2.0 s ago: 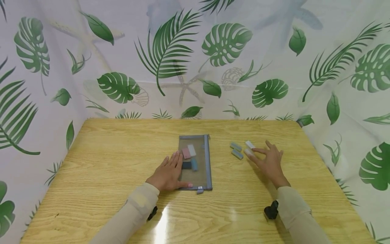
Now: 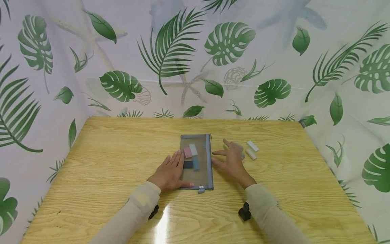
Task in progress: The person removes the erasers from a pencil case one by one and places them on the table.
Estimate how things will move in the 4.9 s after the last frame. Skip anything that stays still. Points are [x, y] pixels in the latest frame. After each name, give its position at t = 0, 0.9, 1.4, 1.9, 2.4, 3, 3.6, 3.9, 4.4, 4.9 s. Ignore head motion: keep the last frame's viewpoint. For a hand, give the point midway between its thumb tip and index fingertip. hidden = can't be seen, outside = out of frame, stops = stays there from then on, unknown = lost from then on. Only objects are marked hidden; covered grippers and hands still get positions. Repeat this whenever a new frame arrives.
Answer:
right hand: [217, 154] [214, 158] [210, 160] [215, 162] [216, 163] [215, 161] [212, 161] [212, 160] [210, 160] [214, 158]

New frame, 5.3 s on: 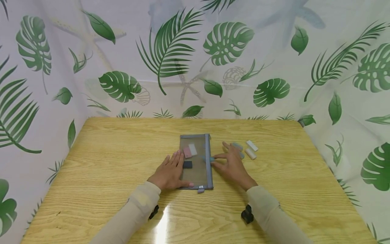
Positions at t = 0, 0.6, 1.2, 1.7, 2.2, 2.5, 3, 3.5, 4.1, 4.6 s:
blue eraser: [208, 159] [218, 156] [228, 155] [233, 157] [234, 159] stops
right hand: [217, 158] [226, 156] [235, 154] [240, 156] [241, 159] stops

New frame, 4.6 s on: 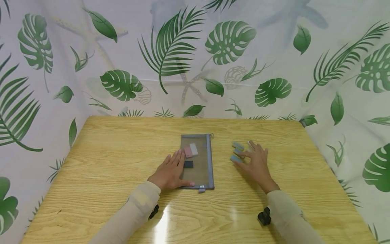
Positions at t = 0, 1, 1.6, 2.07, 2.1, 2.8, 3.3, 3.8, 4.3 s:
right hand: [238, 155] [218, 153] [215, 152] [211, 152] [212, 152] [213, 150] stops

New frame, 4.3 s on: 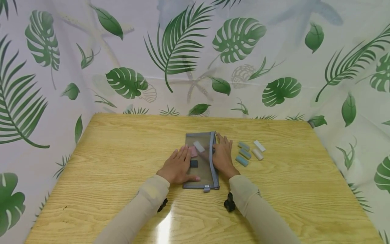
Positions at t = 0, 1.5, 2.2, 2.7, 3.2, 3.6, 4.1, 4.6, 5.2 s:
white eraser: [199, 146] [206, 148] [215, 147] [222, 146] [230, 145] stops
right hand: [219, 149] [220, 148] [224, 149] [231, 148] [238, 146] stops

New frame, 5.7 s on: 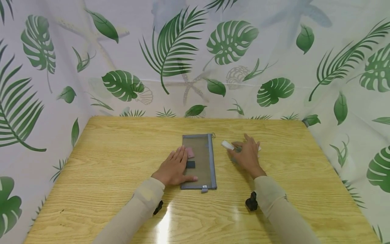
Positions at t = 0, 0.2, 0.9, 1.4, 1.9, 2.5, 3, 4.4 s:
right hand: [233, 145] [229, 145] [217, 150] [213, 153] [210, 153] [211, 152] stops

